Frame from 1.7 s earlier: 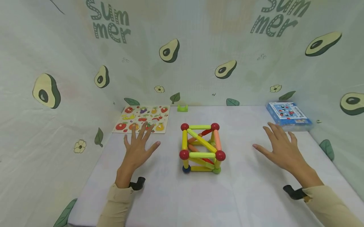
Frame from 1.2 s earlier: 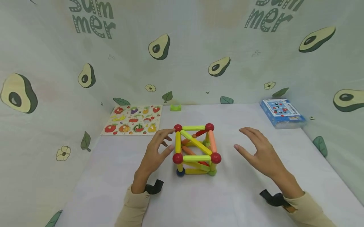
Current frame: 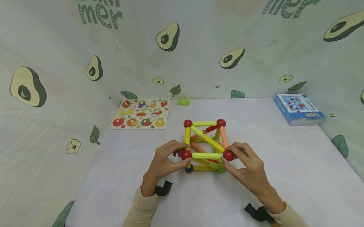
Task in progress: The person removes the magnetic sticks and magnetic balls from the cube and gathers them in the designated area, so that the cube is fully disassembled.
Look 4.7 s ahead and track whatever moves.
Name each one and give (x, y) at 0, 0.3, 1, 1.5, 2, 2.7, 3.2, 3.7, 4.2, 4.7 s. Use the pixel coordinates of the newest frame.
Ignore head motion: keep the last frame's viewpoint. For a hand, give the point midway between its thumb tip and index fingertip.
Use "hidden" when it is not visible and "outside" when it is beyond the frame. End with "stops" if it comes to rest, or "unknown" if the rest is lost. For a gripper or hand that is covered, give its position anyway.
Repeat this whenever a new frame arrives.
red magnetic ball: (229, 155) (228, 155) (228, 155) (229, 155) (233, 154) (260, 143) (263, 135) hidden hidden hidden
long yellow magnetic stick: (213, 143) (213, 143) (212, 148) (212, 148) (225, 141) (247, 128) (246, 124) (243, 129) (237, 132) (237, 135)
right hand: (228, 157) (226, 156) (225, 157) (226, 157) (228, 156) (257, 134) (252, 129) (247, 129) (243, 138) (241, 141)

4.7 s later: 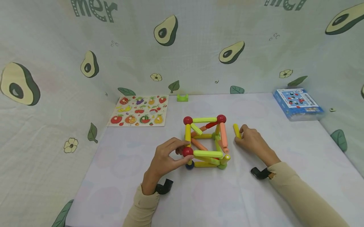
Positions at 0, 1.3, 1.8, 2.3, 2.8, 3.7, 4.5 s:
red magnetic ball: hidden (242, 111) (229, 103) (224, 102) stops
right hand: (242, 137) (244, 111) (231, 103) (227, 103) (226, 100) (218, 138) (211, 162)

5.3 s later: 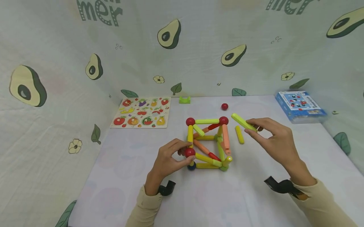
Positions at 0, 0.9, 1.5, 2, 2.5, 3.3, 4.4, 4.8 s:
long light green magnetic stick: (243, 123) (248, 129) (247, 131) (245, 132) (244, 132) hidden hidden (243, 133)
long orange magnetic stick: (226, 136) (226, 136) (226, 136) (226, 136) (226, 136) (226, 136) (236, 131) (250, 129)
right hand: (250, 129) (252, 132) (250, 134) (250, 135) (248, 135) (232, 129) (237, 123) (252, 122)

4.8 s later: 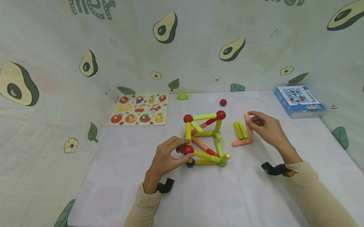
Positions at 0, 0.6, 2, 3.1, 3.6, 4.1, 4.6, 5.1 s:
long yellow magnetic stick: (238, 131) (238, 131) (238, 131) (238, 131) (238, 131) (227, 128) (226, 127) (231, 129)
long light green magnetic stick: (243, 130) (243, 130) (243, 130) (243, 130) (243, 130) (236, 128) stops
long orange magnetic stick: (249, 125) (250, 126) (246, 128) (246, 128) (246, 128) (240, 128) stops
long orange magnetic stick: (242, 143) (242, 143) (239, 143) (253, 125) (250, 127) (244, 127) stops
right hand: (251, 118) (252, 120) (244, 147) (257, 125) (250, 128) (240, 133) (229, 134) (235, 135)

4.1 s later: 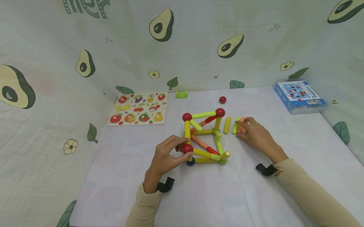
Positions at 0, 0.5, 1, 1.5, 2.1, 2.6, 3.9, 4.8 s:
long yellow magnetic stick: (227, 125) (225, 125) (231, 127) (231, 126) (227, 123) (224, 118) stops
long light green magnetic stick: (235, 126) (234, 129) (236, 128) (236, 125) (231, 121) (227, 116) stops
long orange magnetic stick: (240, 125) (241, 125) (241, 125) (242, 125) (235, 118) (231, 113) stops
long orange magnetic stick: (243, 124) (244, 124) (245, 124) (245, 124) (239, 117) (235, 114) stops
long yellow magnetic stick: (225, 156) (225, 156) (225, 156) (225, 156) (225, 156) (225, 156) (226, 155) (227, 147)
right hand: (240, 131) (229, 132) (235, 133) (241, 130) (234, 130) (230, 122) (227, 162) (229, 154)

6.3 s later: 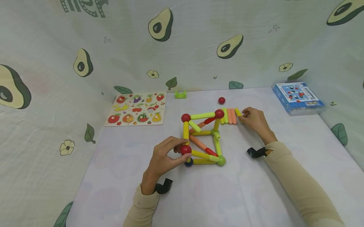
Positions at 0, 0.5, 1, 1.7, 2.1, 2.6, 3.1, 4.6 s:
short light green magnetic stick: (217, 136) (217, 136) (217, 136) (218, 135) (232, 127) (229, 126) stops
right hand: (244, 116) (243, 116) (230, 131) (220, 139) (236, 127) (234, 128) (231, 130) (202, 134)

